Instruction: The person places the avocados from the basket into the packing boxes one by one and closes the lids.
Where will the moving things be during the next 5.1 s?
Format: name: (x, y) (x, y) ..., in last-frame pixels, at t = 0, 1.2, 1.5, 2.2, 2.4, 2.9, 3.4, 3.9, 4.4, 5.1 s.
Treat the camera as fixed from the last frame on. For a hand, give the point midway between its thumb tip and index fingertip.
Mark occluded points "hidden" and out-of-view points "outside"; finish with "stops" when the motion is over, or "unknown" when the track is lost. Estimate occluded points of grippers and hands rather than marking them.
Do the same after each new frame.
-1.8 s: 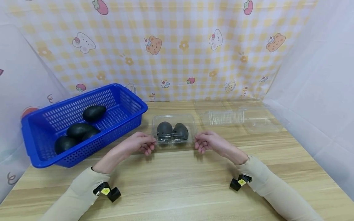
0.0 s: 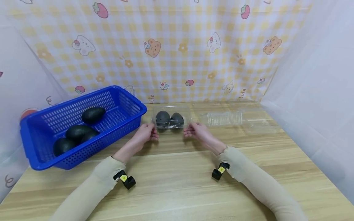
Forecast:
closed clear plastic box with two avocados: (170, 118) (166, 110) stops
left hand: (153, 129) (151, 120) (151, 118) (159, 118) (162, 116) (173, 116) (182, 118) (188, 119) (195, 119) (200, 120)
right hand: (186, 126) (181, 115) (182, 115) (179, 115) (180, 112) (190, 99) (211, 93) (228, 96) (236, 105) (234, 117)

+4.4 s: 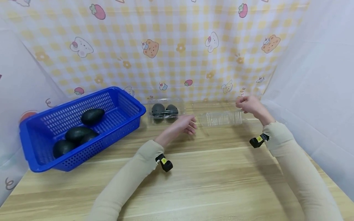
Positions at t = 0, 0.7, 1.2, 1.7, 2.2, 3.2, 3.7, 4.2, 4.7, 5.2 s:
open clear plastic clamshell box: (220, 115) (218, 117) (213, 121) (211, 124) (210, 128) (208, 136) (208, 142) (206, 147) (199, 153) (188, 154)
left hand: (194, 119) (199, 120) (195, 129) (193, 133) (192, 134) (187, 139) (186, 143) (184, 150) (176, 155) (165, 156)
right hand: (235, 105) (233, 116) (230, 121) (229, 125) (229, 129) (229, 139) (231, 143) (231, 149) (225, 153) (213, 152)

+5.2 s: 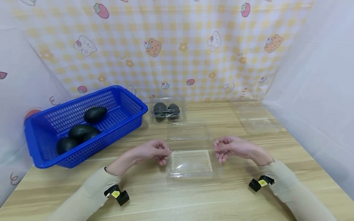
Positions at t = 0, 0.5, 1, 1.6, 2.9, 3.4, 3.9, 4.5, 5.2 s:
open clear plastic clamshell box: (190, 152) (181, 151) (178, 150) stops
dark avocado: (92, 134) (92, 134) (92, 134) (92, 134) (92, 134) (93, 133) (94, 132) (96, 124) (108, 120)
left hand: (166, 154) (157, 155) (152, 150) (139, 132) (94, 125) unknown
right hand: (215, 151) (205, 150) (202, 148) stops

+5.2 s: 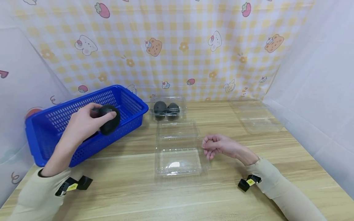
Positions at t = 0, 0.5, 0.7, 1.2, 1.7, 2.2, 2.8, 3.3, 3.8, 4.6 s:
dark avocado: (109, 120) (131, 125) (141, 129) (162, 140) (173, 148) (184, 155) (192, 154) (192, 155) (187, 155) (187, 155)
left hand: (106, 111) (130, 117) (141, 123) (162, 133) (173, 142) (185, 150) (188, 149) (185, 149) (179, 145) (154, 129)

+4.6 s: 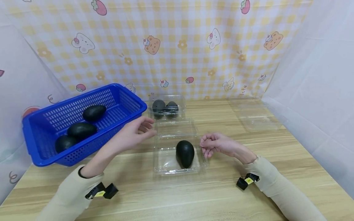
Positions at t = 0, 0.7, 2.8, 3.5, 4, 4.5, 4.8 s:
dark avocado: (66, 144) (66, 144) hidden hidden hidden (78, 128) (81, 125)
left hand: (153, 128) (117, 116) unknown

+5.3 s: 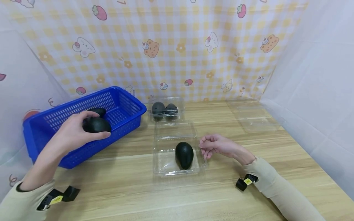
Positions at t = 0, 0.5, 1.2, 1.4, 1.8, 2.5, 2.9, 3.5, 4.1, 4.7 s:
dark avocado: (97, 126) (112, 129) (140, 135) (146, 138) (156, 143) (167, 154) (170, 157) stops
left hand: (100, 124) (116, 127) (143, 136) (149, 138) (159, 144) (172, 154) (174, 157) (174, 159) (173, 156) (165, 141)

